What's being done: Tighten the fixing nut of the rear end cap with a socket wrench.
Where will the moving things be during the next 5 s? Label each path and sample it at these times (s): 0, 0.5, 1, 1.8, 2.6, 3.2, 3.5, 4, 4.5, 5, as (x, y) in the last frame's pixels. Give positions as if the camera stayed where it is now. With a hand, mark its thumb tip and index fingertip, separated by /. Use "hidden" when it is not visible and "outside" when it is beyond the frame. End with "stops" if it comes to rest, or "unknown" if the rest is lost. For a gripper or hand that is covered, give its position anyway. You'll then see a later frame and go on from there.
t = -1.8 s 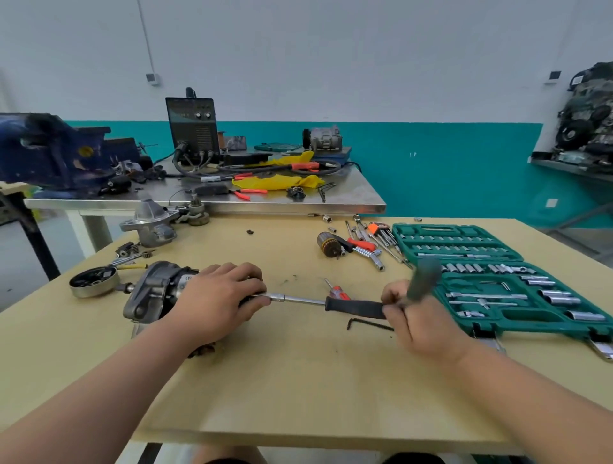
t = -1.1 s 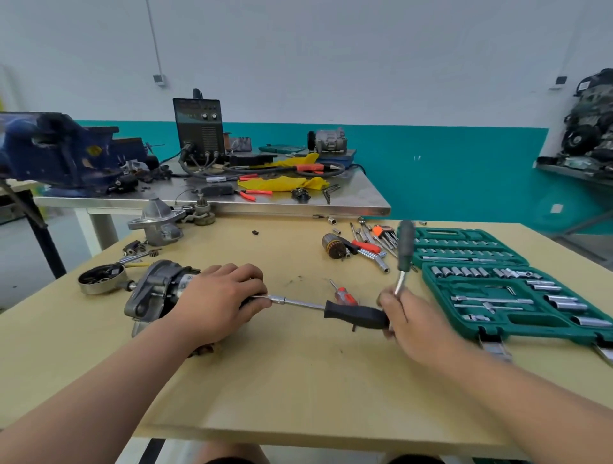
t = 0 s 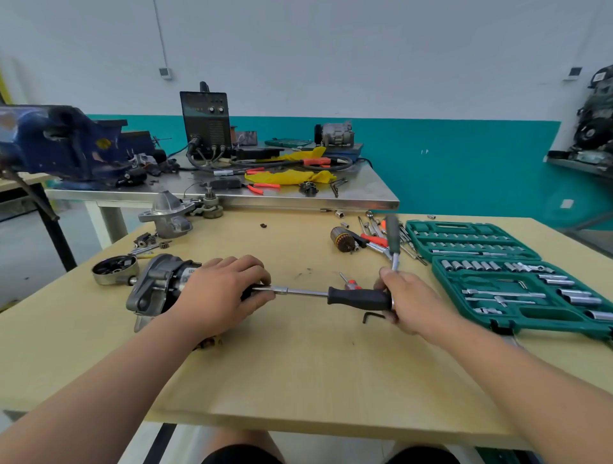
black and silver starter motor: (178, 294) (174, 295) (173, 294) (162, 298) (146, 298) (143, 300) (139, 300) (137, 299) (135, 300) (128, 300)
ratchet socket wrench with black-grip extension: (366, 299) (365, 304) (361, 302) (352, 305) (343, 305) (337, 302) (339, 313) (334, 303) (336, 310) (327, 312)
left hand: (274, 291)/(263, 288) (270, 294)/(260, 290) (269, 293)/(259, 294) (261, 299)/(250, 296) (251, 299)/(241, 289) (245, 299)/(237, 291) (244, 303)/(233, 293) (243, 301)/(231, 298) (237, 306)/(235, 272) (228, 304)/(220, 297)
right hand: (380, 274)/(376, 296) (377, 282)/(370, 309) (380, 281)/(379, 299) (366, 280)/(366, 300) (358, 277)/(347, 299) (355, 276)/(345, 291) (344, 286)/(338, 322) (351, 278)/(350, 294) (345, 280)/(338, 306) (338, 284)/(329, 315)

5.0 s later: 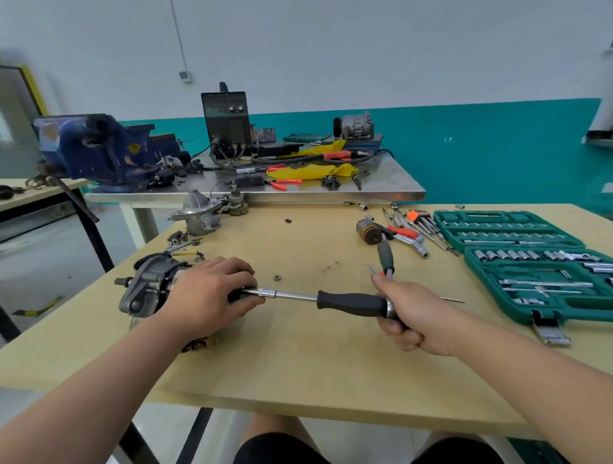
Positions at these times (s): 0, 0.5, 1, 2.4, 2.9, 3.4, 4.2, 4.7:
black and silver starter motor: (172, 294) (169, 297) (182, 305) (223, 300) (220, 291) (213, 294) (199, 291) (192, 294)
ratchet socket wrench with black-grip extension: (359, 304) (358, 305) (383, 299) (394, 306) (394, 306) (392, 304) (380, 298) (369, 306)
left hand: (263, 297)/(255, 290) (267, 296)/(254, 277) (243, 296)/(235, 276) (289, 286)/(277, 272) (299, 289)/(310, 283) (303, 289)/(294, 284) (293, 294)/(284, 288) (283, 291)/(276, 284)
right hand: (370, 277)/(361, 308) (367, 277)/(364, 304) (396, 274)/(391, 292) (401, 313)/(393, 296) (394, 300)/(393, 299) (400, 277)/(391, 303) (394, 274)/(389, 297) (380, 297)/(375, 299)

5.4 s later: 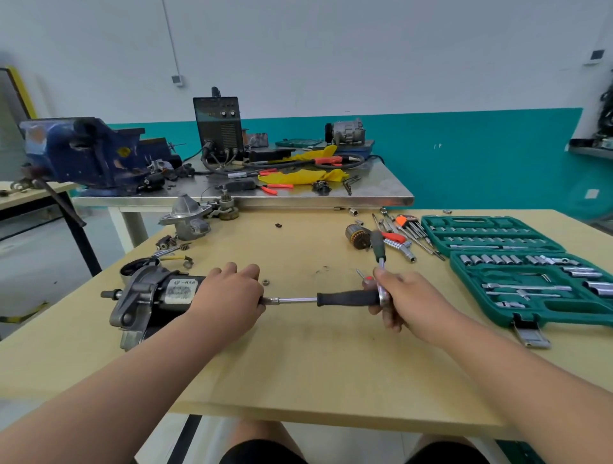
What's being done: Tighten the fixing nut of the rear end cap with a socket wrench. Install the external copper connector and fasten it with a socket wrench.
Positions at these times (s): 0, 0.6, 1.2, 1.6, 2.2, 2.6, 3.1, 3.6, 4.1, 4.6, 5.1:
black and silver starter motor: (176, 302) (171, 304) (168, 306) (164, 307) (164, 308) (165, 308) (158, 311) (184, 319) (281, 315) (279, 289) (322, 269)
ratchet socket wrench with black-grip extension: (355, 298) (349, 301) (347, 301) (344, 298) (344, 309) (345, 315) (388, 288) (400, 281) stops
left hand: (269, 294)/(258, 294) (259, 293)/(252, 297) (258, 294)/(247, 297) (255, 292)/(245, 295) (253, 294)/(246, 297) (257, 299)/(247, 300) (260, 315)/(252, 269) (245, 336)/(244, 293) (270, 281)/(263, 264) (208, 243)/(240, 253) (242, 239)/(286, 243)
right hand: (368, 274)/(360, 290) (363, 284)/(353, 287) (361, 296)/(355, 294) (358, 295)/(351, 293) (358, 288)/(350, 297) (359, 285)/(357, 312) (406, 262)/(398, 282) (421, 271)/(417, 283) (306, 277)/(310, 295) (267, 303)/(286, 257) (314, 284)/(340, 242)

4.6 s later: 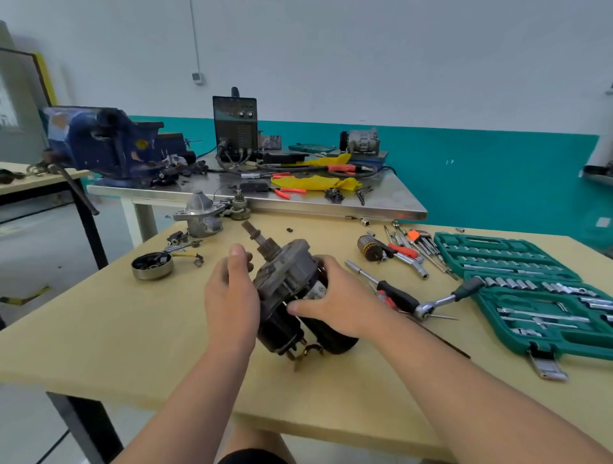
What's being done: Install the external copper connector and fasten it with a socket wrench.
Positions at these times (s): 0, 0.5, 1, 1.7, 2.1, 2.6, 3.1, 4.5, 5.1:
black and silver starter motor: (295, 297) (339, 280) (350, 267) (367, 282) (359, 257) (360, 237) (343, 236) (299, 231) (325, 229)
small steel hex nut: (276, 286) (276, 286) (276, 286) (276, 286) (276, 286) (276, 286) hidden (361, 214) (357, 200)
left hand: (230, 245)/(258, 256) (261, 243)/(304, 250) (307, 229)/(344, 242) (317, 244)/(336, 263) (305, 248)/(337, 280) (332, 259)/(341, 311) (343, 229)/(340, 221) (295, 211)/(287, 203) (329, 219)/(319, 202)
right hand: (282, 310)/(302, 264) (330, 294)/(358, 253) (345, 260)/(352, 248) (392, 240)/(358, 277) (363, 258)/(361, 251) (363, 205)/(348, 203) (341, 189)/(317, 208) (362, 214)/(357, 213) (352, 203)/(347, 197)

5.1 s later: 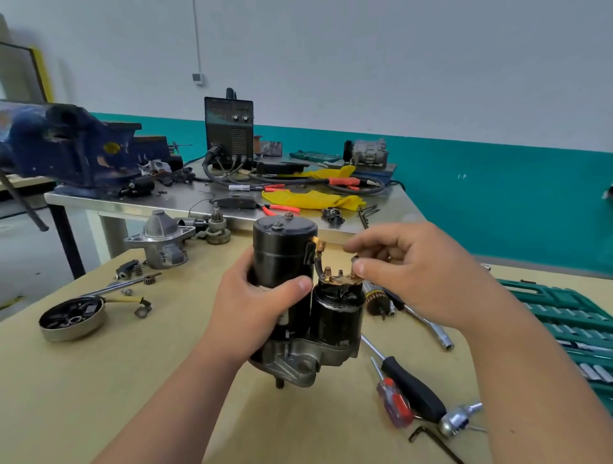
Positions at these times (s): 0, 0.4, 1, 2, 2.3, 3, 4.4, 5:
black and silver starter motor: (305, 299) (305, 300) (307, 303) (317, 310) (319, 311) (313, 310) (308, 308) (304, 308)
small steel hex nut: (355, 259) (362, 261) (370, 264) (359, 287) (355, 295) hidden (311, 296) (312, 293)
left hand: (310, 285)/(298, 253) (314, 288)/(298, 258) (318, 291)/(300, 260) (328, 300)/(310, 265) (326, 298)/(311, 265) (320, 295)/(305, 262) (311, 290)/(299, 260) (306, 290)/(300, 261)
right hand: (347, 262)/(340, 255) (389, 251)/(372, 276) (357, 256)/(362, 278) (340, 266)/(349, 294) (346, 277)/(347, 291) (338, 280)/(325, 283) (325, 278)/(322, 295) (323, 280)/(320, 289)

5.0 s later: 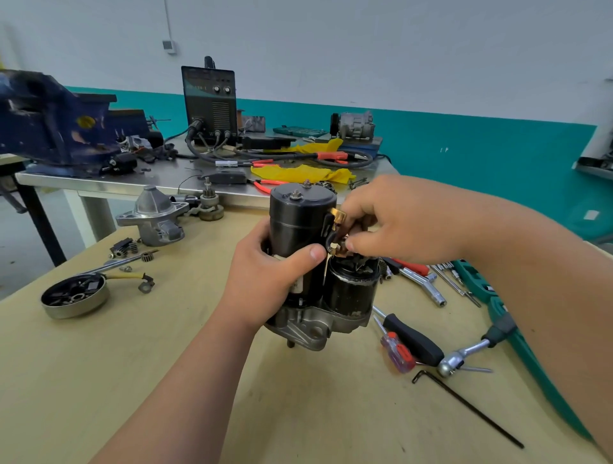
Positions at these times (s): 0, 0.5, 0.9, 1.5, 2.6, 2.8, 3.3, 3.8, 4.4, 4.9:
black and silver starter motor: (318, 268) (318, 269) (321, 269) (319, 269) (319, 269) (318, 269) (310, 267) (268, 277) (261, 275) (272, 279)
ratchet socket wrench with black-grip extension: (418, 343) (418, 343) (418, 343) (418, 343) (418, 343) (418, 343) (418, 343) (417, 344) (406, 317) (354, 271)
small steel hex nut: (345, 240) (343, 240) (341, 239) (339, 238) (345, 248) (344, 249) (334, 244) (261, 238) (252, 234) (265, 236)
left hand: (321, 250)/(310, 225) (320, 251)/(309, 225) (321, 254)/(312, 227) (318, 252)/(311, 227) (321, 252)/(314, 226) (320, 252)/(313, 225) (304, 249)/(306, 232) (241, 218)/(289, 242) (234, 221)/(272, 231) (244, 223)/(286, 237)
right hand: (336, 239)/(333, 249) (331, 242)/(332, 245) (334, 242)/(344, 247) (335, 239)/(339, 243) (347, 225)/(364, 238) (346, 251)/(336, 255) (388, 232)/(372, 228) (380, 297)/(393, 305) (382, 297)/(374, 297) (397, 269)/(395, 263)

